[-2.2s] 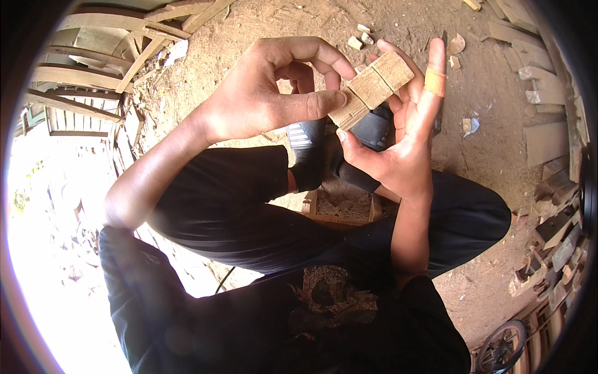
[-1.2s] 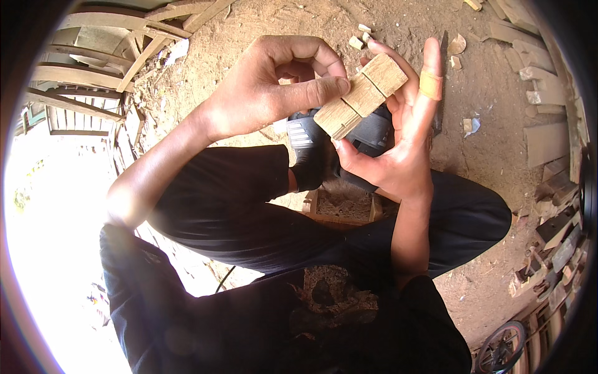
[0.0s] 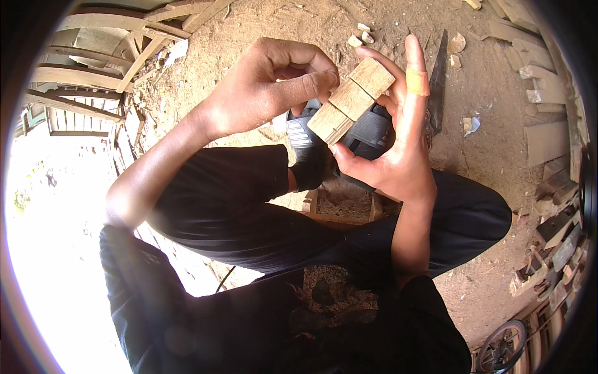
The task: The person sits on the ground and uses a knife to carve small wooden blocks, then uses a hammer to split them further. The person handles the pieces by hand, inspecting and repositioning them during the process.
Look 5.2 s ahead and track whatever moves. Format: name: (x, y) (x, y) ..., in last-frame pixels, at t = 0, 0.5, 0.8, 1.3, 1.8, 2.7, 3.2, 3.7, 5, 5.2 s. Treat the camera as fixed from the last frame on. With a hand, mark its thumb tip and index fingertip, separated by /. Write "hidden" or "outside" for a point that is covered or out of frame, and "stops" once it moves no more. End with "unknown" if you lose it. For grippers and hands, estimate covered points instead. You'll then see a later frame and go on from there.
small grooved wooden block: (351, 100) (355, 99) (354, 94) (358, 90) (353, 91) (325, 74) (332, 94) (330, 96) (326, 100) (327, 102)
left hand: (329, 83)/(330, 90) (331, 94)/(337, 89) (332, 93)/(345, 91) (317, 95)/(355, 86) (331, 119)/(337, 79) (302, 81)/(317, 61) (309, 104)/(330, 68) (310, 98)/(325, 74) (304, 100)/(323, 85) (306, 102)/(323, 85)
right hand: (336, 144)/(412, 38) (345, 138)/(412, 40) (339, 135)/(406, 39) (343, 130)/(400, 40) (338, 127)/(401, 51) (402, 150)/(412, 138) (407, 146)/(415, 138) (408, 145)/(413, 139) (419, 122)/(424, 116) (432, 114)/(432, 113)

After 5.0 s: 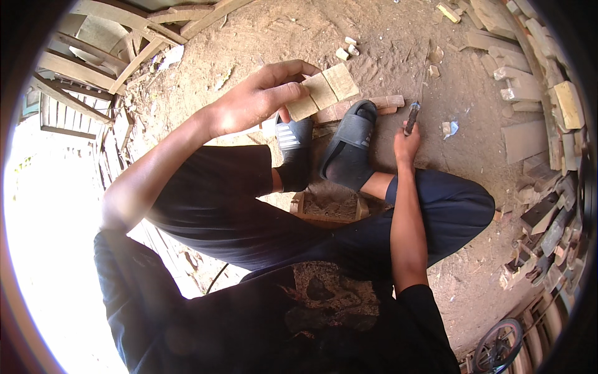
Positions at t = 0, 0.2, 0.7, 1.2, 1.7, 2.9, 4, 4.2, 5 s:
small grooved wooden block: (320, 91) (321, 95) (321, 100) (329, 106) stops
hand saw with blue-tied handle: (416, 101) (423, 92) (413, 115) (379, 167) (358, 173) (357, 191) (361, 198) stops
left hand: (304, 88)/(318, 80) (304, 91)/(317, 82) (314, 90)/(317, 87) (323, 110)/(322, 102) (332, 118)/(319, 104) (330, 116)/(322, 103) (329, 118)/(319, 105) (331, 119)/(319, 107) (325, 118)/(316, 105)
right hand: (399, 127)/(404, 122) (411, 118)/(411, 117) (419, 155)/(411, 160) (386, 230)/(393, 226) (371, 231)/(380, 225) (369, 252)/(374, 219) (371, 260)/(381, 226) (366, 259)/(375, 225) (367, 257)/(374, 227)

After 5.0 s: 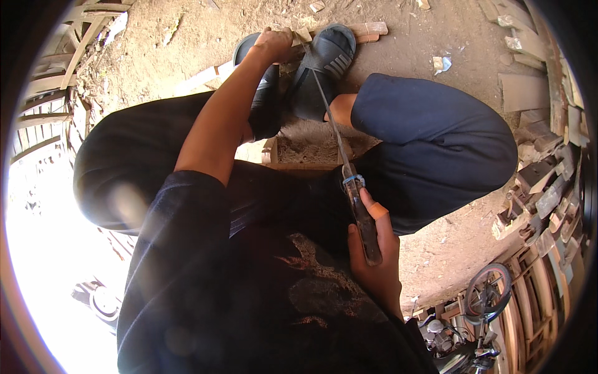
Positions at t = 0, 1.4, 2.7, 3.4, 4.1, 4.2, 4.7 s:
hand saw with blue-tied handle: (342, 150) (342, 145) (344, 144) (339, 145) (328, 150) (335, 146) (353, 157)
left hand: (295, 51)/(282, 38) (282, 49)/(282, 35) (293, 49)/(282, 35) (284, 52)/(283, 36) (291, 54)/(281, 41) (294, 50)/(280, 36) (299, 50)/(281, 34)
right hand: (356, 220)/(364, 184) (366, 231)/(372, 191) (362, 219)/(372, 185) (350, 219)/(363, 184) (342, 211)/(352, 178) (344, 214)/(359, 181) (364, 228)/(376, 198)

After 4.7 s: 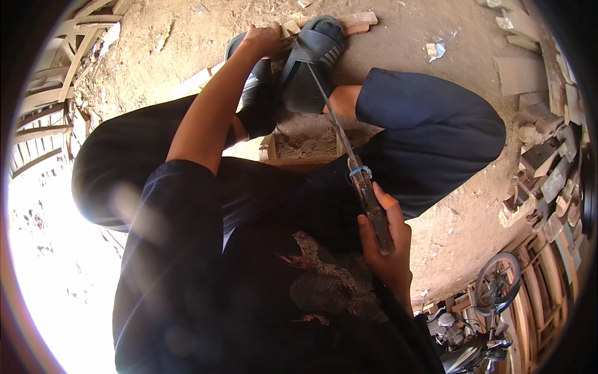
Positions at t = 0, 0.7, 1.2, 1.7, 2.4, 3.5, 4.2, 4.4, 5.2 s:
hand saw with blue-tied handle: (347, 145) (356, 141) (337, 128) (337, 128) (338, 130) (340, 137) (347, 137) (344, 137) (327, 121)
left hand: (289, 47)/(270, 32) (283, 40)/(270, 31) (286, 43)/(269, 33) (281, 43)/(270, 30) (277, 45)/(275, 30) (284, 40)/(275, 29) stops
right hand: (363, 218)/(374, 186) (377, 221)/(391, 184) (358, 194)/(367, 162) (357, 197)/(367, 162) (357, 199)/(368, 165) (358, 217)/(373, 178) (370, 217)/(383, 183) (367, 210)/(379, 177) (347, 191)/(355, 155)

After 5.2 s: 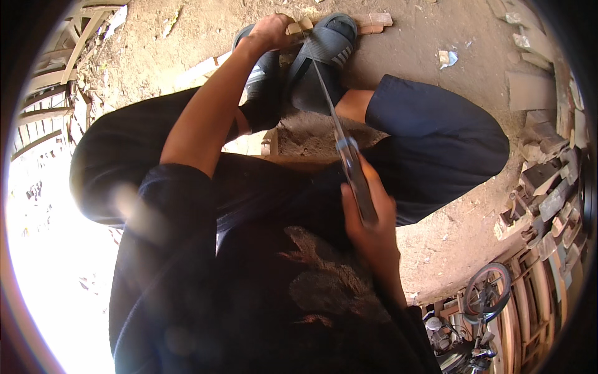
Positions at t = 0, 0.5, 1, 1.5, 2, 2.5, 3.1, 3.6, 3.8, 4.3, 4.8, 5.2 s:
hand saw with blue-tied handle: (337, 124) (351, 148) (344, 139) (345, 147) (339, 133) (339, 137) (340, 154) (365, 154) (360, 142) (356, 141) (352, 144) (347, 138)
right hand: (351, 197)/(362, 162) (362, 213)/(375, 179) (358, 208)/(370, 172) (362, 222)/(371, 189) (347, 209)/(359, 175) (351, 204)/(360, 172) (361, 230)/(372, 195) (380, 237)/(395, 203) (377, 224)/(388, 191) (374, 220)/(384, 187) (367, 217)/(381, 183) (359, 211)/(368, 177)

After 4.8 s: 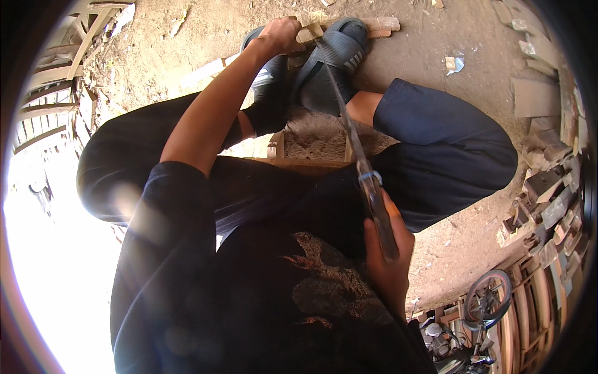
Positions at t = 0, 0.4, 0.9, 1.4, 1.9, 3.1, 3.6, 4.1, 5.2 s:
hand saw with blue-tied handle: (357, 148) (352, 142) (356, 151) (347, 134) (360, 159) (352, 129) (363, 156) (350, 131) (347, 134)
right hand: (371, 221)/(386, 188) (363, 215)/(373, 181) (367, 222)/(379, 190) (360, 202)/(370, 170) (370, 227)/(382, 194) (368, 196)/(372, 165) (371, 221)/(383, 188) (355, 194)/(368, 162) (358, 198)/(370, 164)

